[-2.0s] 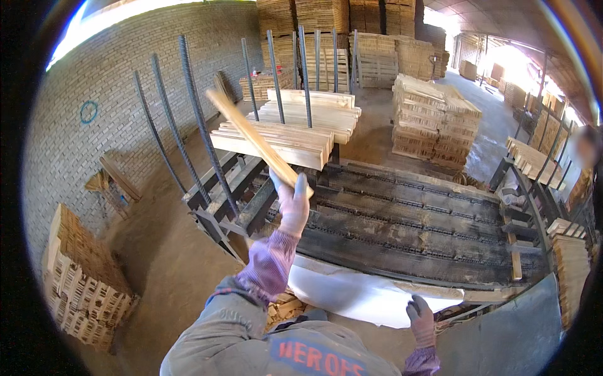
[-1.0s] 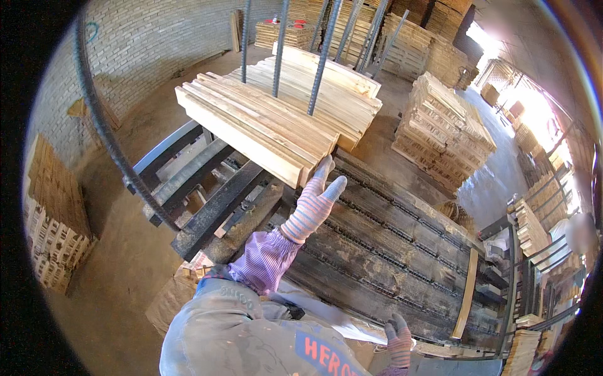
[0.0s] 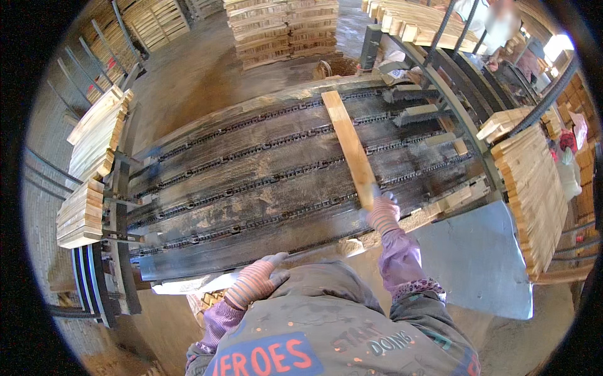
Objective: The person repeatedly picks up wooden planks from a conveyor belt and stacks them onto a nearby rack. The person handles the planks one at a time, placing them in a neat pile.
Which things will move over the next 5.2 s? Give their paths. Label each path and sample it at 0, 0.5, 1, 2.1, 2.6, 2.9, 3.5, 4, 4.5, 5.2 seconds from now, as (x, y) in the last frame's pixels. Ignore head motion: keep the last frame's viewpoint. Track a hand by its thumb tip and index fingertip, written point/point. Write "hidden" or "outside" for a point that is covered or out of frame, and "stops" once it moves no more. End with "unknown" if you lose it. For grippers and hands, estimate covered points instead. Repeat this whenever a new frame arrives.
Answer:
wooden plank with dark grain streak: (350, 149) (304, 142) (134, 114) (78, 246) (78, 246) (78, 246) hidden hidden hidden hidden
orange-tan wooden plank: (452, 134) (452, 134) (452, 134) (452, 134) (452, 134) (452, 134) (364, 140) (364, 132) (401, 157) (430, 150)
brownish wooden plank: hidden hidden hidden hidden hidden (437, 135) (437, 135) (437, 135) (437, 135) (414, 137)
left hand: (288, 275)/(284, 255) (290, 220)/(285, 210) (157, 158)/(147, 147) (213, 129)/(210, 110) (260, 257)/(254, 257) (261, 254)/(254, 255) (259, 254)/(248, 257) (263, 251)/(257, 256) (327, 214)/(327, 210) (336, 214)/(335, 210)
right hand: (363, 215)/(378, 190) (326, 217)/(305, 198) (294, 227)/(290, 210) (267, 200)/(266, 184) (323, 234)/(317, 221) (338, 224)/(331, 212) (372, 196)/(373, 180) (344, 173)/(336, 162) (367, 200)/(367, 184) (389, 172)/(379, 164)

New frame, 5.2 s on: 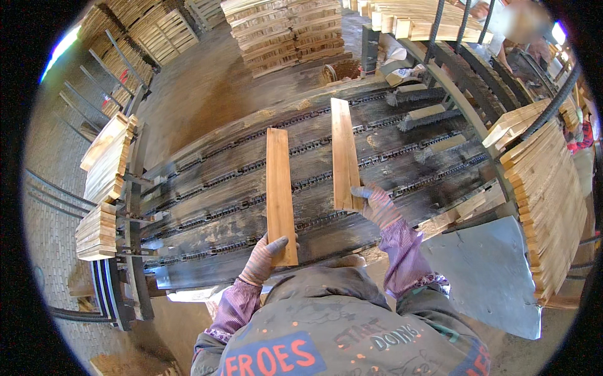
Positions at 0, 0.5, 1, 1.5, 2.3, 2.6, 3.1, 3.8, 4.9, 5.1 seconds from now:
orange-tan wooden plank: (279, 196) (268, 190) (259, 206) (250, 210) (228, 200) (233, 176) (229, 179) (272, 184) (105, 202) (68, 261)
brownish wooden plank: (345, 155) (287, 179) (266, 193) (249, 199) (206, 216) stops
light tan wooden plank: hidden hidden hidden (395, 147) (395, 147) (395, 147) (395, 147) (360, 136) (80, 228) (63, 265)
left hand: (284, 238)/(290, 232) (280, 229)/(281, 219) (268, 242)/(271, 226) (276, 240)/(265, 225) (250, 242)/(233, 228) (245, 219)/(226, 203) (237, 226)/(224, 214) (275, 232)/(273, 214) (164, 256)/(131, 253) (108, 254)/(92, 273)
right hand: (351, 189)/(345, 179) (309, 223)/(307, 203) (302, 217)/(299, 209) (292, 244)/(288, 232) (315, 231)/(312, 221) (309, 231)/(306, 220) (316, 228)/(313, 219) (376, 184)/(391, 169) (294, 240)/(290, 228) (281, 243)/(278, 230)

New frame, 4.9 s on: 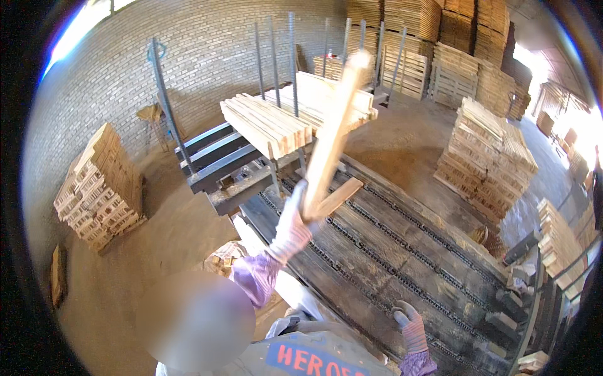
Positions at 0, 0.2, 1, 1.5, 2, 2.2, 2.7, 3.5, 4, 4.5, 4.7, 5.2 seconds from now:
orange-tan wooden plank: (331, 136) (230, 102) (232, 141) hidden hidden hidden hidden hidden hidden hidden hidden hidden
brownish wooden plank: (330, 203) (330, 203) (330, 203) hidden hidden hidden hidden hidden (285, 169) (242, 147) (232, 120) (266, 134)
light tan wooden plank: (339, 138) (234, 100) (220, 130) hidden hidden hidden hidden hidden hidden hidden hidden hidden
left hand: (324, 226)/(305, 189) (275, 155)/(239, 140) (257, 148)/(242, 141) (252, 287)/(249, 287) (122, 258)/(134, 253) (91, 222)/(99, 222) (97, 158)/(101, 162) (229, 160)/(233, 159) (235, 175)/(240, 166) (202, 142)/(214, 143) (190, 138)/(201, 133) (198, 124)/(204, 121)
right hand: (396, 315)/(397, 305) (389, 308)/(390, 298) (316, 281)/(321, 271) (295, 273)/(300, 265) (266, 239)/(269, 226) (221, 183)/(232, 167) (173, 67)/(190, 51) (169, 62)/(181, 57) (171, 71)/(184, 61) (173, 71)/(181, 67) (174, 73)/(183, 68) (195, 130)/(203, 131)

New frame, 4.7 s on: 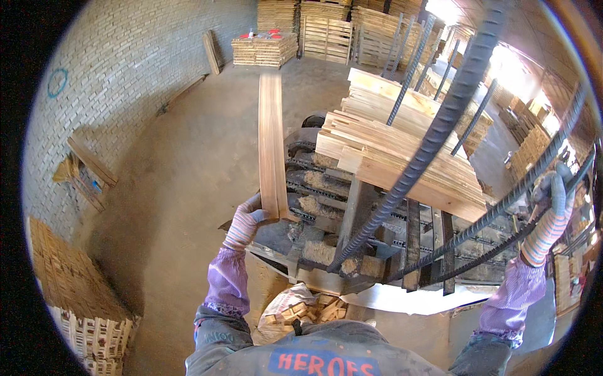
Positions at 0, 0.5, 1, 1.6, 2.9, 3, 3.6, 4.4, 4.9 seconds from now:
brownish wooden plank: (272, 147) (427, 176) (436, 199) (441, 201) (462, 207) (462, 207) hidden hidden hidden
golden wooden plank: hidden (520, 243) (520, 243) (520, 243) (520, 243) (520, 243) (514, 231) (532, 232) (535, 233)
yellowish wooden plank: hidden hidden hidden (535, 248) (535, 248) (535, 248) (535, 248) (531, 232) (538, 234)
left hand: (266, 212)/(272, 193) (333, 191)/(341, 180) (357, 169)/(358, 156) (354, 173)/(351, 158) (469, 283)/(467, 276) (467, 282)/(467, 275) (474, 279)/(469, 274) (517, 257)/(513, 252) (520, 254)/(516, 251)
right hand: (558, 177)/(555, 167) (470, 222)/(459, 214) (433, 221)/(435, 211) (449, 221)/(448, 215) (493, 310)/(492, 306) (503, 296)/(502, 292) (507, 258)/(500, 258) (511, 257)/(515, 249) (521, 252)/(516, 247)

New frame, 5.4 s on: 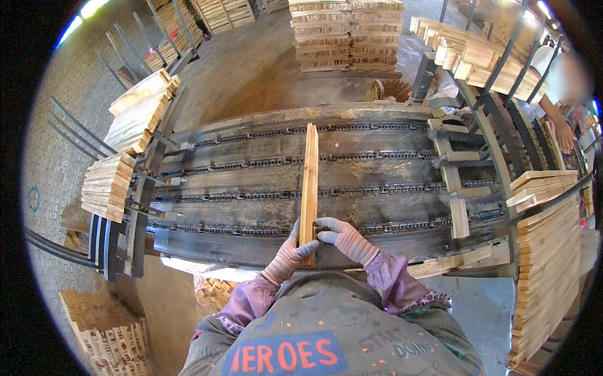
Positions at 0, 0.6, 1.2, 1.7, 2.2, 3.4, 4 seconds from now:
golden wooden plank: (306, 191) (328, 188) (335, 181) (324, 197) (230, 221) (81, 229) hidden
yellowish wooden plank: (313, 191) (341, 190) (346, 183) (329, 198) (225, 223) (81, 225) hidden
pale beige wooden plank: (450, 179) (439, 172) (409, 178) (336, 195) (201, 229) (82, 221) hidden
left hand: (318, 242)/(309, 216) (320, 244)/(315, 219) (328, 234)/(323, 208) (334, 248)/(321, 215) (268, 226)/(278, 209) (121, 219)/(115, 199) (130, 180)/(143, 170)
right hand: (319, 236)/(314, 224) (428, 225)/(449, 210) (384, 238)/(378, 219) (331, 235)/(330, 225) (287, 250)/(283, 226) (240, 246)/(243, 236) (267, 241)/(277, 228)

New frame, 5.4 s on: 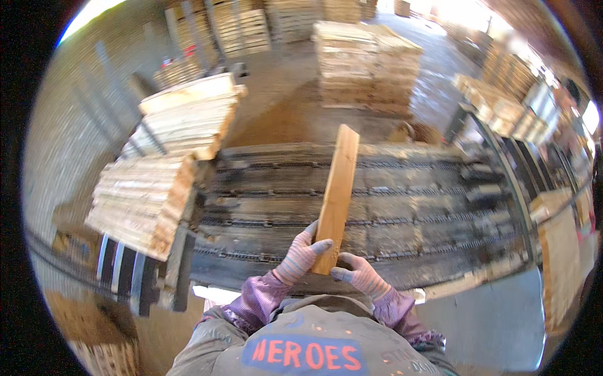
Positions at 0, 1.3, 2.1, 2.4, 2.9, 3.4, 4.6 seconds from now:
tan wooden plank: (336, 198) (113, 244) hidden hidden hidden hidden hidden
left hand: (331, 242)/(328, 220) (171, 247)/(134, 232) (141, 249)/(112, 241) (268, 270)/(265, 243) (355, 312)/(361, 292) (407, 310)/(408, 291) (459, 290)/(454, 275)
right hand: (335, 269)/(332, 257) (349, 263)/(344, 257) (342, 274)/(343, 263) (357, 292)/(361, 281) (385, 306)/(391, 296) (452, 289)/(451, 285) (473, 268)/(476, 253)

